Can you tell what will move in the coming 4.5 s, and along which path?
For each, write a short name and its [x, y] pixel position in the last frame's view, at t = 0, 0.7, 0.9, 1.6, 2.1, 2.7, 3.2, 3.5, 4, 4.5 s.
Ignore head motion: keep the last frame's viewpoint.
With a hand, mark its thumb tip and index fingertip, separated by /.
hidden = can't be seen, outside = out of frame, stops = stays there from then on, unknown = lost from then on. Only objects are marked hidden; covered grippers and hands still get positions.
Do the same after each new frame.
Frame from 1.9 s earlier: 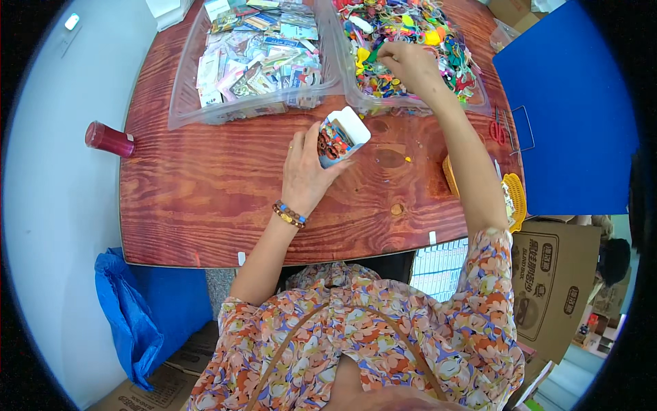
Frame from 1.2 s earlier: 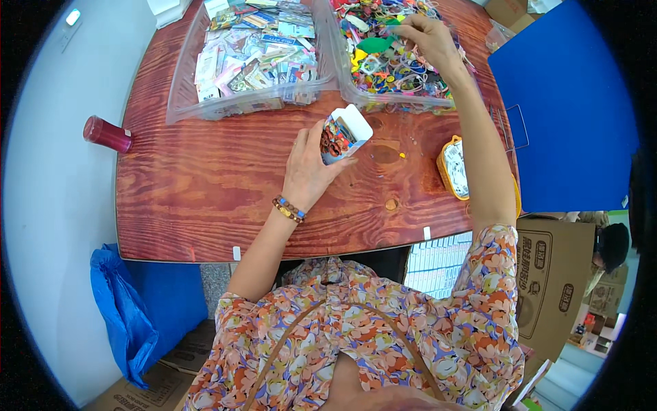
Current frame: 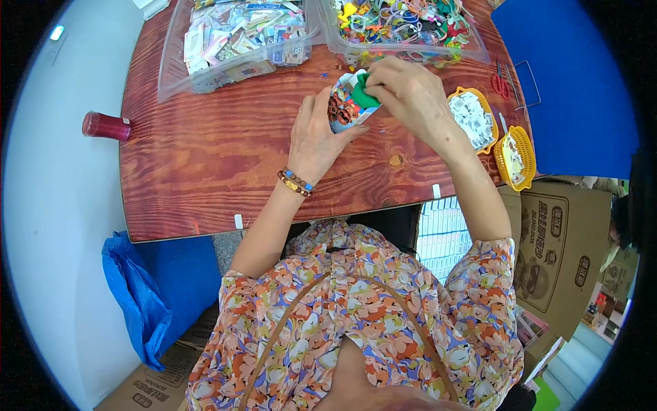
small blue cartoon box: [349, 105] [360, 117] [370, 119] [395, 140] [392, 137] [389, 137] [392, 137] [388, 137] [391, 138] [401, 138]
left hand: [359, 130]/[333, 88] [368, 141]/[346, 97] [373, 143]/[357, 99] [394, 164]/[381, 118] [393, 162]/[379, 115] [388, 161]/[376, 116] [389, 162]/[378, 118] [389, 162]/[374, 116] [392, 163]/[377, 117] [398, 164]/[386, 118]
right hand: [376, 83]/[379, 78] [384, 118]/[376, 91] [386, 128]/[382, 96] [456, 104]/[460, 105] [451, 110]/[453, 109] [465, 108]/[467, 103] [465, 105]/[467, 104] [474, 108]/[473, 106] [470, 107]/[471, 101] [485, 113]/[480, 115]

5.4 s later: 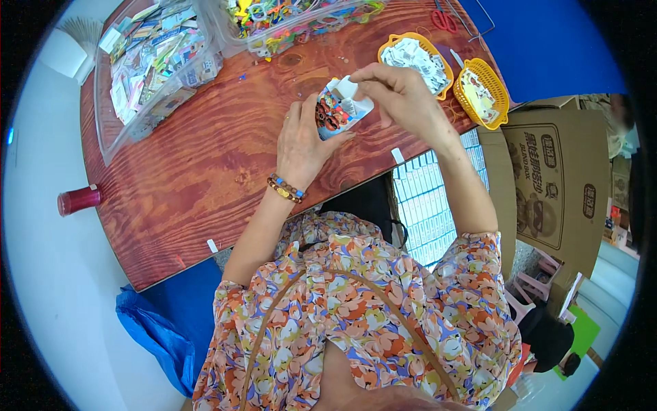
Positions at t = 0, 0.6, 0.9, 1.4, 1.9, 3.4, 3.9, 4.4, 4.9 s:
small blue cartoon box: [339, 110] [343, 118] [341, 117] [343, 119] [336, 119] [305, 124] [305, 149] [314, 161] [314, 163]
small pale yellow card: hidden hidden hidden [481, 94] [356, 104] hidden hidden hidden hidden
left hand: [346, 136]/[318, 94] [352, 144]/[325, 103] [349, 145]/[323, 102] [351, 147]/[324, 103] [346, 145]/[315, 103] [303, 133]/[277, 99] [300, 153]/[287, 126] [309, 163]/[293, 133] [309, 162]/[288, 125]
right hand: [364, 85]/[351, 78] [472, 94]/[475, 92] [475, 89]/[476, 90] [483, 82]/[481, 80] [365, 103]/[357, 92] [331, 121]/[324, 107] [322, 127]/[309, 115] [326, 132]/[310, 121] [332, 143]/[313, 129]

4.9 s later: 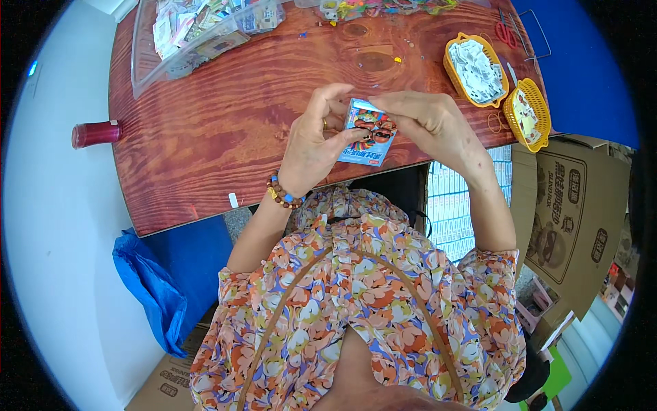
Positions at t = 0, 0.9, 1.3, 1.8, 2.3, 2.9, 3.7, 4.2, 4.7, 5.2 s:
small blue cartoon box: [369, 134] [410, 168] [494, 166] hidden hidden hidden hidden hidden hidden hidden
large blue plastic bag: [164, 279] [164, 279] [164, 279] [164, 279] [164, 279] [158, 313] [157, 300] [166, 277] [166, 258] [171, 278]
left hand: [362, 132]/[349, 91] [405, 167]/[413, 144] [418, 198]/[433, 165] [267, 172]/[247, 152] [191, 278]/[166, 291] [180, 286]/[173, 281] [152, 302]/[148, 303] [145, 279]/[145, 282] [144, 266]/[141, 266] [165, 322]/[160, 314]
right hand: [392, 118]/[376, 99] [418, 178]/[411, 164] [497, 169]/[498, 173] [496, 188]/[499, 179] [448, 134]/[446, 126] [278, 195]/[271, 192] [248, 179]/[243, 177] [251, 177]/[245, 177] [251, 177]/[245, 177] [245, 191]/[239, 191]

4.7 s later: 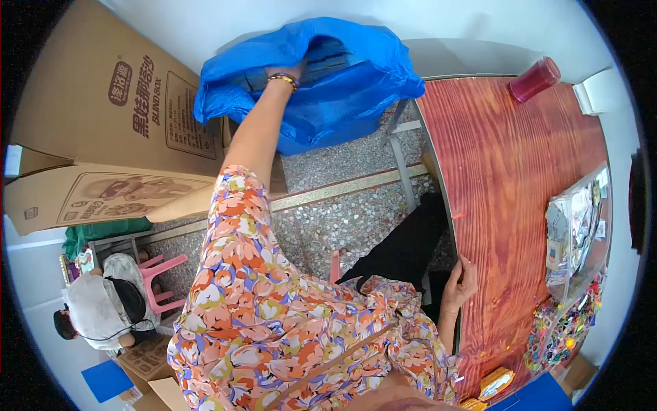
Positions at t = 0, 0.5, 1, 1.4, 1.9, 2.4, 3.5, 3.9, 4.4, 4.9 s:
stack of flat blue cartoon boxes: hidden [284, 96] [427, 252] [458, 273] [458, 293] [476, 276] [469, 308] [465, 314] [474, 292] [500, 261]
tan rubber band: hidden hidden hidden hidden hidden [495, 313] [500, 329] [495, 327] [478, 325] [463, 293]
large blue plastic bag: [310, 82] [294, 98] stops
left hand: [302, 47]/[298, 39] [251, 105]/[258, 90] [417, 237]/[422, 221] [480, 242]/[476, 253] [487, 262]/[483, 274] [501, 265]/[490, 267] [491, 307]/[482, 296] [482, 319]/[479, 303] [494, 291]/[485, 277] [519, 242]/[512, 240]
right hand: [462, 261]/[462, 254] [454, 259]/[454, 252] [449, 241]/[455, 217] [489, 282]/[485, 259] [488, 321]/[485, 319] [488, 321]/[489, 324] [505, 337]/[503, 329] [498, 334]/[495, 324] [482, 333]/[481, 329] [436, 313]/[434, 307]

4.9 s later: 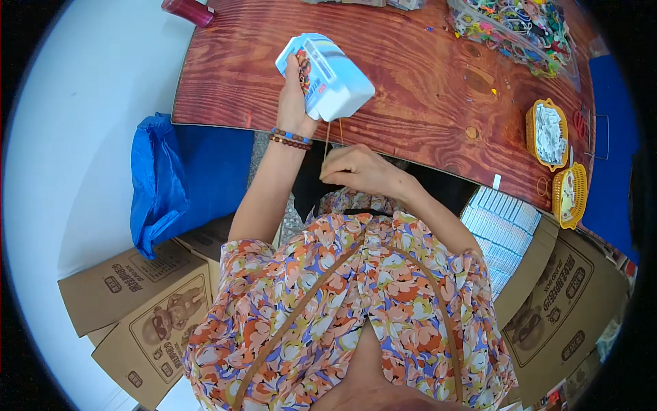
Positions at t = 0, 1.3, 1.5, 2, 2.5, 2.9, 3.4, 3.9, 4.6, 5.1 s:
stack of flat blue cartoon boxes: [325, 77] [362, 73] [371, 70] [402, 89] [375, 78] [382, 93] [380, 38] [393, 44] stops
left hand: [291, 55]/[313, 55] [371, 95]/[337, 55] [385, 94]/[349, 56] [388, 105]/[379, 79] [361, 84]/[358, 68] [367, 92]/[380, 67] [359, 47]/[340, 37] [399, 69]/[379, 34] [402, 76]/[393, 40] [426, 82]/[432, 51]
right hand: [328, 180]/[325, 177] [396, 185]/[393, 175] [393, 150]/[390, 125] [413, 81]/[416, 77] [391, 66]/[393, 52] [392, 97]/[387, 65] [383, 45]/[388, 50] [414, 53]/[420, 63] [439, 56]/[443, 63] [432, 59]/[438, 60]

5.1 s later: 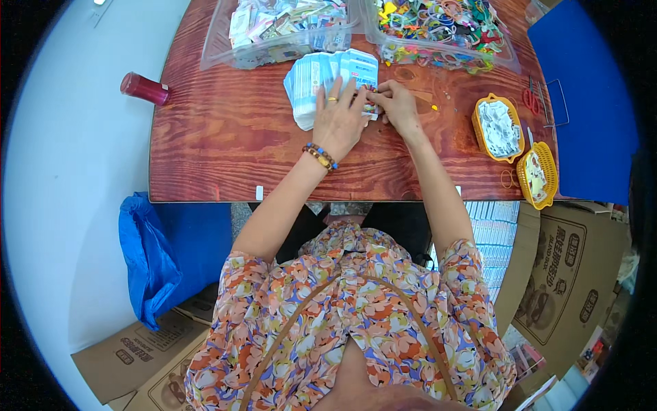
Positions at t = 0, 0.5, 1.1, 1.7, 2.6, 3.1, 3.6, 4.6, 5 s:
stack of flat blue cartoon boxes: [331, 87] [336, 87] [344, 91] [347, 92] [368, 92] [411, 99] [346, 97] [334, 101] [336, 100]
left hand: [367, 119]/[366, 88] [361, 132]/[366, 101] [358, 136]/[346, 97] [341, 110]/[304, 82] [368, 99]/[337, 78] [430, 151]/[421, 105] [321, 93]/[331, 89] [355, 123]/[337, 88] [357, 120]/[343, 88]
right hand: [370, 94]/[377, 92] [378, 87]/[386, 77] [383, 86]/[390, 84] [386, 97]/[404, 85] [384, 88]/[387, 89] [415, 91]/[419, 95] [364, 82]/[356, 88] [377, 96]/[385, 97] [381, 90]/[389, 78]

